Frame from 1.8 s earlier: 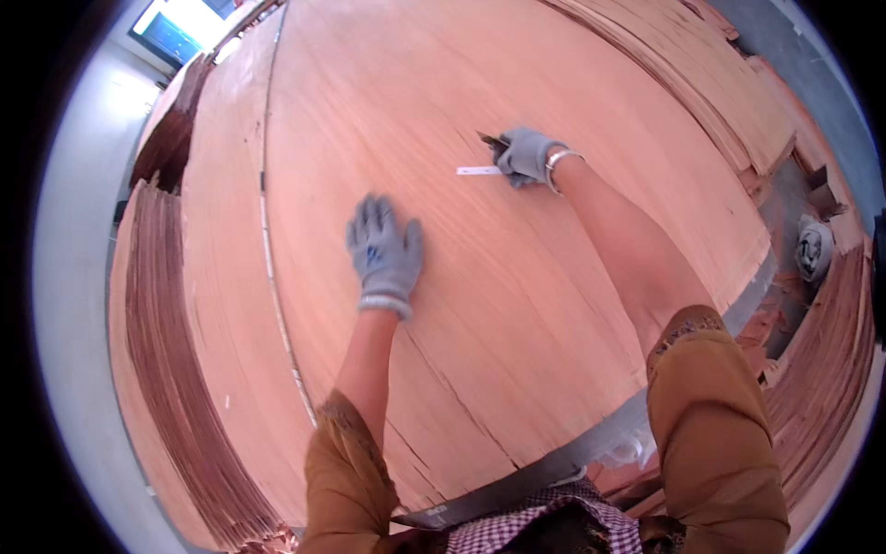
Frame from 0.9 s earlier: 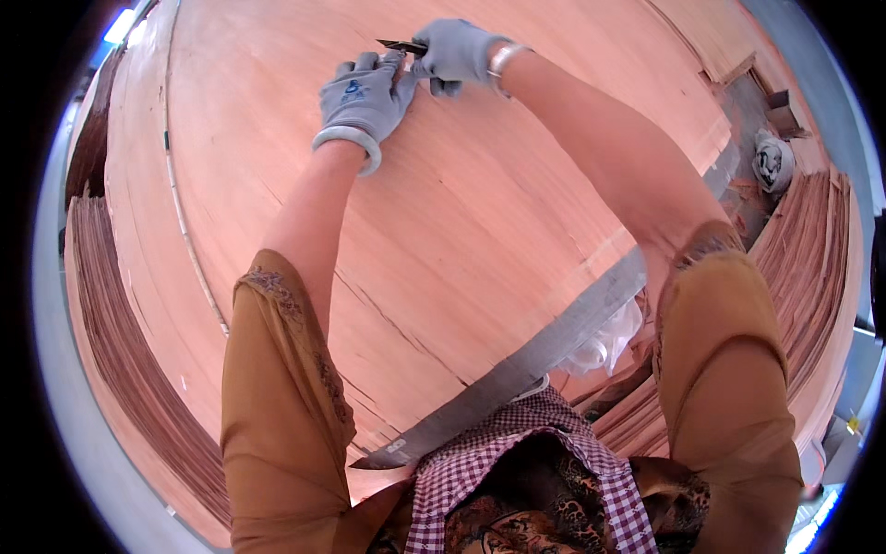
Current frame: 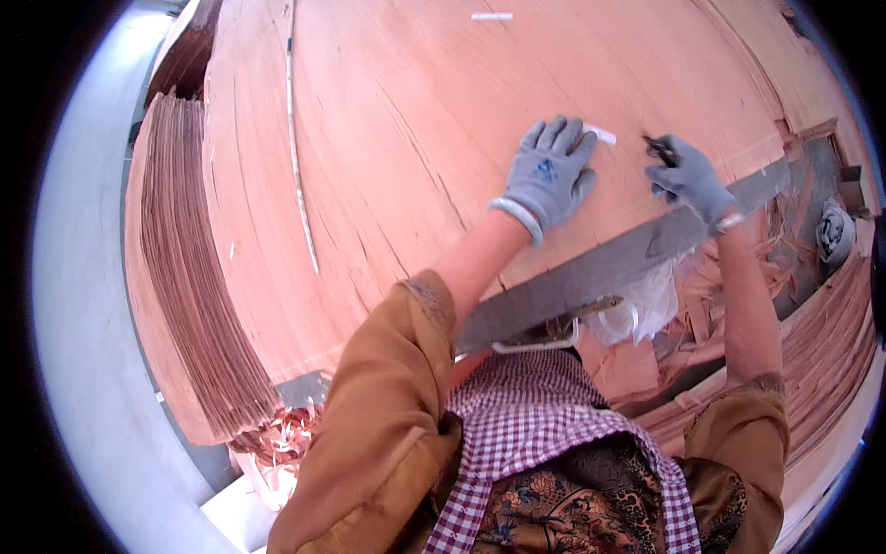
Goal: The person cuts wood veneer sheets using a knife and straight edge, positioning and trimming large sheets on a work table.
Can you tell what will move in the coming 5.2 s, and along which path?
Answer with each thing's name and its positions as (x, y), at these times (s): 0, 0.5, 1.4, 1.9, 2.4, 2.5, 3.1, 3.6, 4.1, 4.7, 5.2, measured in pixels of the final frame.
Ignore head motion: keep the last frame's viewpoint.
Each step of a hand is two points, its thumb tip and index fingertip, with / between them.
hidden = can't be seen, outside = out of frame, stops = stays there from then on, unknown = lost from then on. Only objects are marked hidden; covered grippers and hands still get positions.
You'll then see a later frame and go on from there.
black utility knife: (660, 150) (662, 370) (640, 329) (647, 423) (700, 428) (684, 394) (635, 370) (583, 345) (603, 310) (567, 315) (403, 460)
long white tape strip: (616, 321) (616, 321) (631, 326) (611, 447) (631, 438) (618, 432) (543, 345) (554, 349) (401, 405) (349, 438) (372, 505)
wooden-handled brush: (581, 312) (581, 312) (581, 312) (581, 312) (581, 312) (581, 312) (569, 328) (545, 336) (555, 324) (529, 339) hidden
left hand: (587, 175)/(588, 134) (464, 303)/(440, 253) (502, 371)/(513, 358) (564, 408)/(586, 377) (565, 393)/(557, 386) (565, 397)/(561, 390) (518, 335)/(512, 331) (522, 309)/(517, 299) (369, 418)/(370, 424) (369, 449)/(370, 448) (398, 481)/(396, 475)
right hand: (649, 165)/(651, 161) (655, 352)/(646, 346) (627, 336)/(624, 330) (617, 437)/(620, 402) (694, 445)/(695, 441) (683, 403)/(686, 391) (600, 328)/(605, 311) (580, 350)/(576, 331) (598, 321)/(603, 310) (561, 330)/(562, 319) (409, 473)/(404, 466)

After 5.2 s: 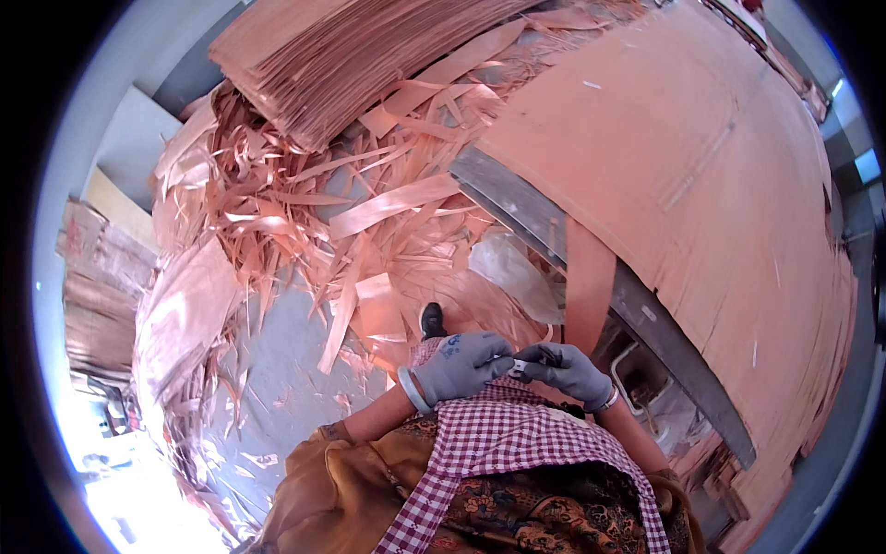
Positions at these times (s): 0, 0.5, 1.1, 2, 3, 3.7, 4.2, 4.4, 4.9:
black utility knife: (537, 356) (366, 237) (385, 128) (504, 56) (589, 60) (604, 103) (576, 49) (575, 20) outside
long white tape strip: (516, 366) (339, 246) (313, 130) (419, 28) outside (506, 7) (518, 22) (530, 13) hidden
long wood veneer strip: hidden hidden (607, 84) (607, 84) (607, 84) (600, 88) (592, 35) (583, 6) outside
left hand: (509, 366)/(505, 358) (331, 248)/(335, 248) (247, 128)/(249, 132) (344, 9)/(346, 11) outside (511, 10)/(514, 12) (513, 13)/(516, 16) (526, 8)/(526, 12) outside
right hand: (528, 371)/(515, 359) (353, 250)/(356, 253) (369, 134)/(372, 141) (492, 54)/(491, 62) (583, 56)/(583, 58) (602, 100)/(602, 100) (572, 46)/(576, 48) (573, 20)/(573, 19) outside

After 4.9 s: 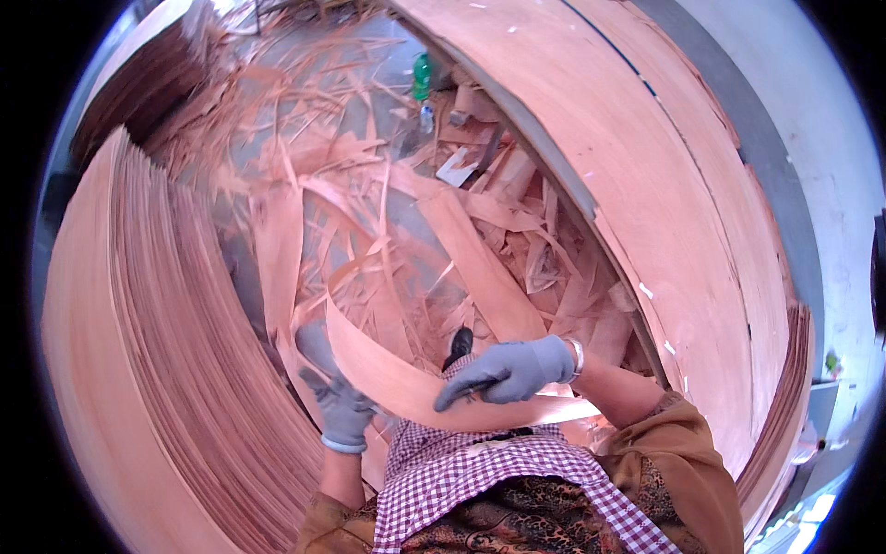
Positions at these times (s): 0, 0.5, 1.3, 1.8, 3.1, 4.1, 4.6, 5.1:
black utility knife: (478, 386) (584, 254) (665, 229) (622, 180) (643, 272) (636, 328) (641, 336) (632, 342)
long white tape strip: hidden hidden (450, 87) (451, 55) (484, 128) (458, 107) (462, 130) (447, 116)
long wood veneer strip: (415, 392) (437, 136) (565, 113) (536, 70) (600, 126) (571, 164) (575, 136) (541, 114)
left hand: (309, 368)/(348, 359) (237, 73)/(249, 51) (483, 30)/(479, 34) (481, 33)/(475, 36) (494, 62)/(492, 62) (469, 75)/(476, 82) (490, 77)/(487, 86) (448, 71)/(446, 75)
right hand: (490, 398)/(442, 402) (585, 265)/(546, 229) (651, 225)/(650, 224) (607, 172)/(619, 174) (671, 260)/(668, 268) (646, 311)/(650, 318) (654, 318)/(652, 321) (638, 328)/(637, 323)

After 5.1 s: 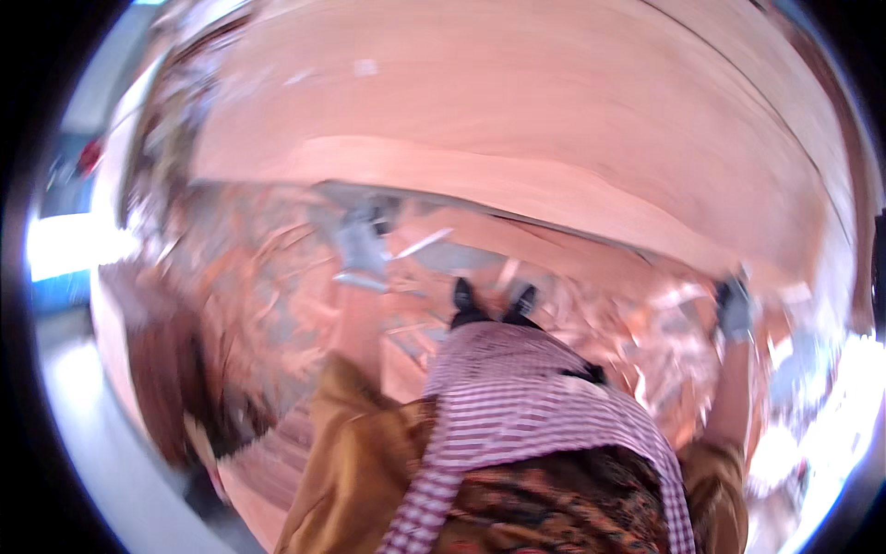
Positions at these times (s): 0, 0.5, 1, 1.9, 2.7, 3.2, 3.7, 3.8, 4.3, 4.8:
black utility knife: (728, 298) (731, 302) (727, 295) (744, 308) (420, 155) (321, 162) (319, 166) (319, 166) (354, 152) (451, 149)
long white tape strip: (422, 244) (339, 259) (344, 219) hidden (409, 271) (389, 268) (386, 268) (386, 268) (395, 267) (417, 267)
long wood veneer strip: (519, 187) (488, 176) (525, 194) (490, 186) (432, 183) (415, 174) (411, 173) (412, 172) (439, 182) (476, 189)
left hand: (368, 200)/(371, 201) (309, 165)/(291, 168) (294, 174)/(295, 167) (299, 169)/(293, 172) (350, 199)/(336, 180) (356, 196)/(342, 179) (365, 190)/(341, 177) (365, 187)/(337, 174) (361, 184)/(333, 177) (368, 181)/(346, 169)
right hand: (729, 279)/(726, 274) (731, 273)/(729, 278) (728, 275)/(724, 283) (735, 297)/(732, 291) (429, 163)/(443, 168) (325, 163)/(341, 158) (328, 164)/(340, 153) (329, 164)/(339, 154) (370, 150)/(379, 141) (464, 160)/(479, 150)

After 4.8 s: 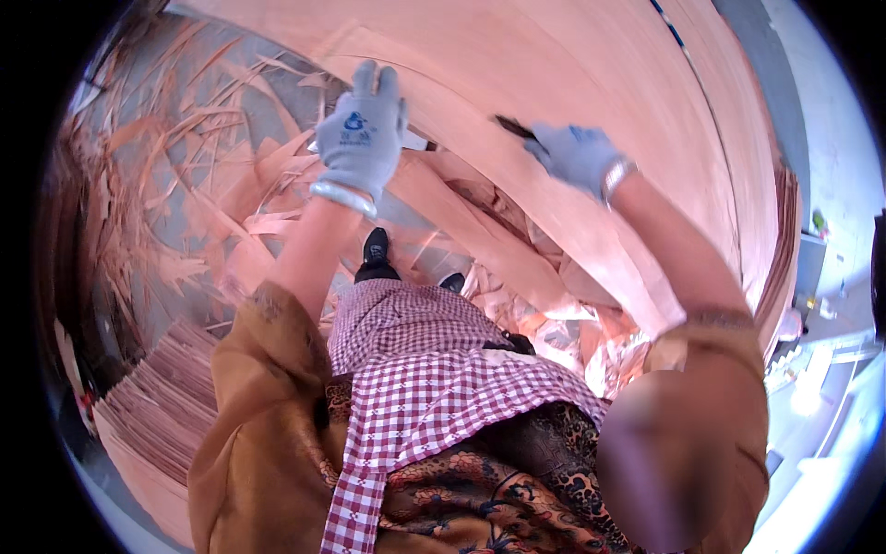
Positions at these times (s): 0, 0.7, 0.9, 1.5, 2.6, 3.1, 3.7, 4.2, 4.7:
black utility knife: (514, 127) (610, 245) (611, 240) (618, 313) (732, 296) (621, 298) (585, 285) (589, 206) (581, 209)
long white tape strip: (415, 230) (439, 238) hidden hidden hidden hidden (567, 280) (563, 196) (564, 211)
long wood veneer strip: (533, 187) (528, 193) (544, 205) (558, 235) (538, 215) (492, 175) (504, 186) stops
curved thin veneer offcut: hidden hidden hidden hidden (711, 238) (718, 197) stops
left hand: (411, 109)/(391, 80) (479, 152)/(448, 110) (553, 212)/(558, 176) (576, 249)/(578, 213) (574, 247)/(579, 216) (584, 241)/(583, 216) (575, 252)/(589, 213) (568, 158)/(583, 116) (541, 215)/(564, 193)
right hand: (526, 147)/(537, 144) (616, 264)/(619, 259) (622, 259)/(620, 252) (618, 328)/(622, 327) (729, 294)/(731, 291) (611, 309)/(599, 299) (573, 295)/(563, 283) (572, 219)/(566, 220) (567, 217)/(560, 225)

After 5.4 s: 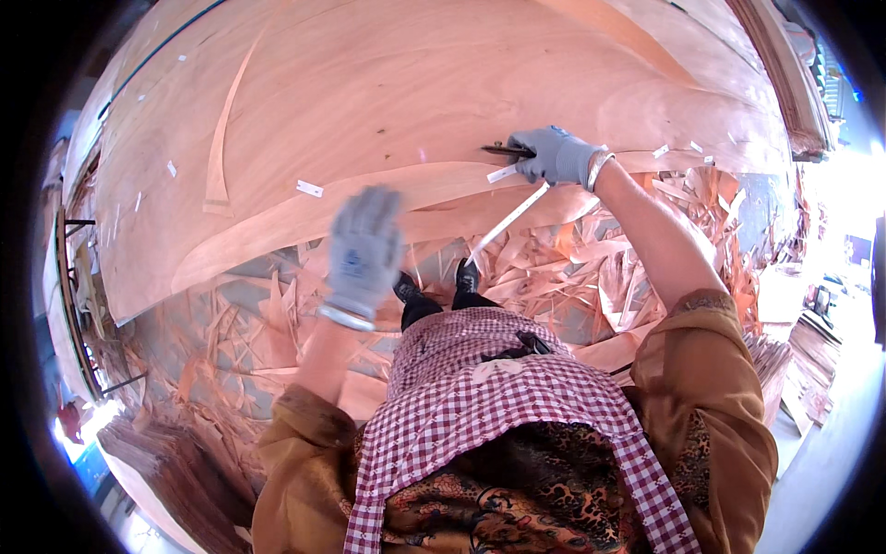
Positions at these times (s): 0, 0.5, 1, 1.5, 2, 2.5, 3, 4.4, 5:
black utility knife: (509, 151) (508, 140) (514, 154) (486, 166) (319, 218) (182, 259) (216, 300) (261, 263) (344, 246)
long white tape strip: (509, 219) (528, 192) (500, 172) (473, 216) (340, 254) (187, 273) (205, 297) hidden (325, 251)
left hand: (394, 230)/(395, 192) (518, 204)/(507, 163) (479, 207)/(473, 173) (456, 196)/(454, 162) (265, 268)/(247, 247) (202, 297)/(184, 284) (206, 289)/(193, 271) (225, 270)/(215, 242) (198, 149)/(198, 164)
right hand: (513, 168)/(520, 163) (520, 157)/(529, 149) (508, 172)/(504, 169) (474, 183)/(485, 192) (310, 237)/(318, 230) (189, 273)/(196, 266) (215, 302)/(223, 295) (255, 284)/(262, 278) (331, 270)/(340, 260)

